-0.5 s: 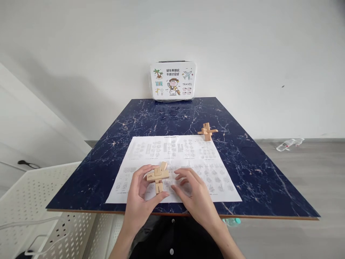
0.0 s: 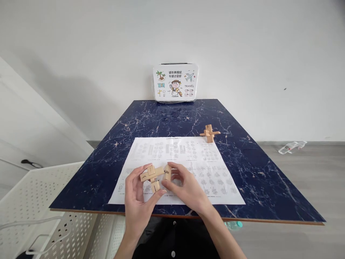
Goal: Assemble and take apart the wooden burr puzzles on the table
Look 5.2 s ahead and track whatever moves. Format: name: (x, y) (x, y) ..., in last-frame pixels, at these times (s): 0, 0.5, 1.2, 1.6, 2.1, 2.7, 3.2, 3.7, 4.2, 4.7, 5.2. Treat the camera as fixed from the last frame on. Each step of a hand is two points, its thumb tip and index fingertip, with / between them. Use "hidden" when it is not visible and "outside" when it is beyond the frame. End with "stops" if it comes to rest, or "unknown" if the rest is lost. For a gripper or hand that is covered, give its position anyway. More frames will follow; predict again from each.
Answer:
light wooden burr puzzle: (153, 176) (154, 177) (159, 177) (161, 178) (165, 184) (167, 187) (167, 190) (199, 164) (206, 154) stops
light notched wooden piece marked 2: (168, 174) (177, 178) (174, 180) (176, 180) (176, 187) (171, 187) (170, 191) (199, 164) hidden hidden hidden
left hand: (163, 187)/(144, 168) (163, 187)/(146, 168) (168, 189)/(152, 168) (171, 190)/(156, 169) (175, 197)/(164, 173) (179, 201)/(169, 176) (177, 207)/(167, 178) (174, 193)/(165, 170) (172, 191)/(170, 179) (172, 191)/(172, 191) (172, 193)/(173, 194)
right hand: (163, 181)/(166, 164) (168, 191)/(173, 171) (174, 185)/(169, 181) (176, 186)/(174, 177) (179, 190)/(171, 182) (175, 191)/(170, 183) (175, 184)/(179, 200) (205, 160)/(207, 172) (217, 155)/(227, 152) (195, 181)/(193, 186) (195, 182)/(193, 186)

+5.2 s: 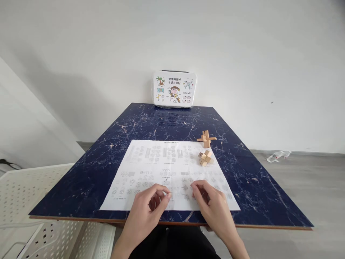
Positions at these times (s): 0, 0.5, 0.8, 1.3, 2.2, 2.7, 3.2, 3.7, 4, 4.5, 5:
brown slotted wooden puzzle slat: (206, 139) (206, 139) (206, 139) (206, 139) (206, 139) (206, 139) (206, 139) (207, 139) (209, 139) (217, 134) (183, 167)
brown notched wooden puzzle slat: (205, 138) (205, 138) (205, 138) (205, 138) (205, 138) (205, 138) (205, 138) (206, 138) (208, 138) (216, 136) (183, 162)
brown slotted wooden puzzle slat: (208, 139) (208, 139) (208, 139) (208, 139) (208, 139) (208, 139) (208, 139) (208, 140) (210, 139) (219, 135) (181, 170)
right hand: (194, 187)/(191, 191) (193, 187)/(190, 191) (193, 187)/(190, 190) (193, 188)/(190, 191) (193, 189)/(190, 193) (193, 189)/(190, 193) (207, 151)/(206, 151) (208, 138)/(210, 142) (209, 137)/(212, 140) (222, 134)/(218, 138) (189, 164)/(182, 162)

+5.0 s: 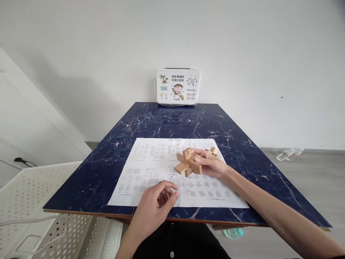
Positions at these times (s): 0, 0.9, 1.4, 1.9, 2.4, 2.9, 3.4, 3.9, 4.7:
brown slotted wooden puzzle slat: (188, 163) (176, 170) (174, 184) (177, 187) (174, 185) (173, 186) (175, 185) (179, 184) (178, 173)
brown notched wooden puzzle slat: (188, 158) (174, 167) (176, 187) (174, 182) (170, 180) (168, 183) (168, 182) (171, 186) (163, 175)
brown slotted wooden puzzle slat: (186, 165) (173, 171) (170, 188) (173, 190) (169, 186) (168, 188) (169, 187) (172, 190) (168, 179)
left hand: (179, 191)/(178, 195) (176, 189)/(164, 170) (181, 195)/(170, 165) (182, 199)/(169, 165) (181, 196)/(168, 164) (182, 199)/(170, 170) (184, 199)/(170, 169) (180, 191)/(171, 168) (167, 178)/(164, 173)
right hand: (195, 160)/(187, 158) (184, 170)/(176, 164) (181, 181)/(177, 178) (181, 177)/(180, 177) (182, 181)/(179, 177) (179, 186)/(179, 181) (181, 187)/(176, 181) (181, 201)/(169, 170) (181, 192)/(171, 161)

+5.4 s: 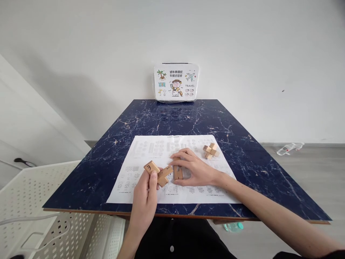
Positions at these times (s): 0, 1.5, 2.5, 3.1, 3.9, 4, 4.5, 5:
brown notched wooden puzzle slat: (153, 169) (162, 162) (164, 157) (162, 159) (169, 170) (169, 168) hidden hidden
brown slotted wooden puzzle slat: (164, 176) (169, 170) (170, 169) (182, 162) (186, 169) stops
left hand: (156, 171)/(161, 170) (164, 155)/(164, 167) (167, 151)/(161, 166) (165, 155)/(163, 164) (167, 164)/(165, 163) (173, 166)/(171, 161) (187, 184)/(190, 169) (191, 180)/(191, 160)
right hand: (175, 185)/(168, 166) (177, 172)/(173, 168) (178, 171)/(175, 169) (185, 149)/(179, 151) (184, 154)/(183, 158) (184, 154)/(184, 157) (185, 151)/(183, 150) (185, 152)/(183, 150)

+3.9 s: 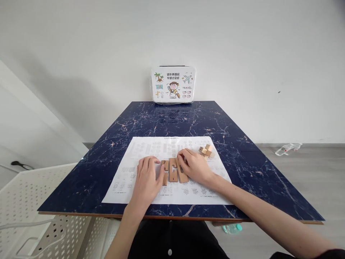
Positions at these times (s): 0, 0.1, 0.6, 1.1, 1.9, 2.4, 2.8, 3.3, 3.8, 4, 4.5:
brown slotted wooden puzzle slat: (173, 170) (173, 170) (175, 171) (175, 173) hidden hidden (130, 145) stops
brown notched wooden puzzle slat: (164, 172) (165, 170) hidden hidden hidden hidden (125, 149) stops
brown slotted wooden puzzle slat: (182, 171) (182, 171) (187, 173) (184, 172) (139, 143) (137, 142) stops
left hand: (162, 166)/(161, 166) (168, 168)/(166, 163) (182, 186)/(186, 171) (186, 182)/(187, 162) (143, 144)/(141, 138) (147, 145)/(149, 145) (152, 151)/(153, 153) stops
right hand: (180, 156)/(179, 160) (180, 156)/(180, 159) (181, 153)/(179, 152) (181, 154)/(179, 153) (180, 159)/(177, 159) (181, 156)/(178, 158) (188, 150)/(184, 151) (187, 151)/(184, 151) (192, 145)/(190, 145) (198, 140)/(195, 140) (201, 136)/(202, 137)

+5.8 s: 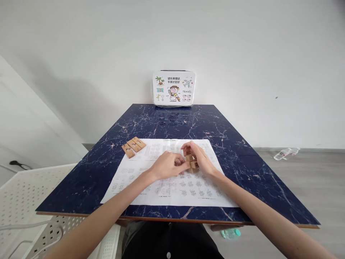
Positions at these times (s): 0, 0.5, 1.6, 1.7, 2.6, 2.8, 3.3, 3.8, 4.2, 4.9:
light wooden burr puzzle: (192, 162) (178, 152) (173, 155) (173, 155) (172, 150) (173, 150) (178, 156) (178, 155) (175, 151) (172, 153)
left hand: (192, 163)/(185, 171) (174, 147)/(175, 154) (179, 162)/(174, 149) (180, 163)/(175, 149) (178, 153)/(176, 148) (173, 146)/(178, 147) (178, 151)/(184, 150) (178, 154)/(182, 150) (168, 141)/(176, 148) (179, 159)/(175, 145)
right hand: (191, 141)/(183, 151) (184, 147)/(189, 158) (179, 153)/(177, 155) (179, 153)/(176, 155) (180, 152)/(178, 152) (175, 162)/(179, 140) (173, 167)/(175, 147) (174, 165)/(176, 147) (177, 160)/(180, 143) (182, 150)/(179, 148)

